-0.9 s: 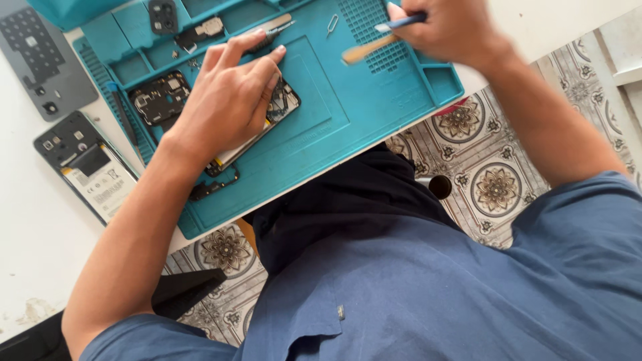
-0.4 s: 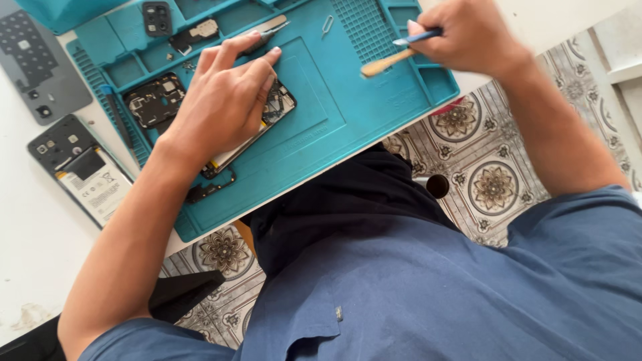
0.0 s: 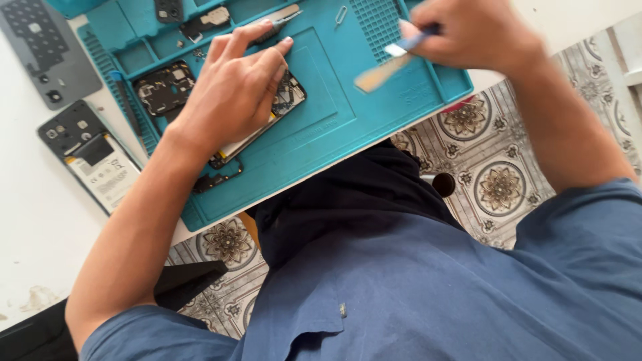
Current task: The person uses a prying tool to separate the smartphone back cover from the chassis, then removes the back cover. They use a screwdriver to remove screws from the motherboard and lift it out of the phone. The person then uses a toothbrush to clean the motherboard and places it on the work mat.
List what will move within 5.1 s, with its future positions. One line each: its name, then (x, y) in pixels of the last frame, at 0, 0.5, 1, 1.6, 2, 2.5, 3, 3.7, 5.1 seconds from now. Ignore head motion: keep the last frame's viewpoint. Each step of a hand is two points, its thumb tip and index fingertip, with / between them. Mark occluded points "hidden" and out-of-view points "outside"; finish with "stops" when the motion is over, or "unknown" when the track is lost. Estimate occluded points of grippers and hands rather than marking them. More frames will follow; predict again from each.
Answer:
wooden toothbrush: (387, 70) (383, 75) (360, 79) (381, 79) (363, 40) (402, 62) (372, 65) (350, 44) outside
blue pry tool with metal blade: (411, 41) (406, 45) (376, 54) (405, 55) (390, 22) (435, 32) (401, 56) (383, 19) outside
phone motherboard: (287, 93) (287, 93) (287, 93) (287, 93) (287, 93) (287, 93) (287, 93) (269, 7) outside
left hand: (280, 70)/(287, 41) (284, 67)/(287, 41) (282, 69)/(289, 38) (280, 72)/(287, 43) (282, 70)/(290, 41) (283, 71)/(291, 42) (286, 69)/(293, 39) outside (298, 71)/(237, 48)
right hand: (406, 38)/(425, 44) (397, 40)/(405, 36) (374, 50)/(378, 43) (398, 54)/(406, 53) (383, 6)/(399, 29) (418, 32)/(430, 39) (397, 41)/(414, 59) (364, 11)/(385, 21) outside

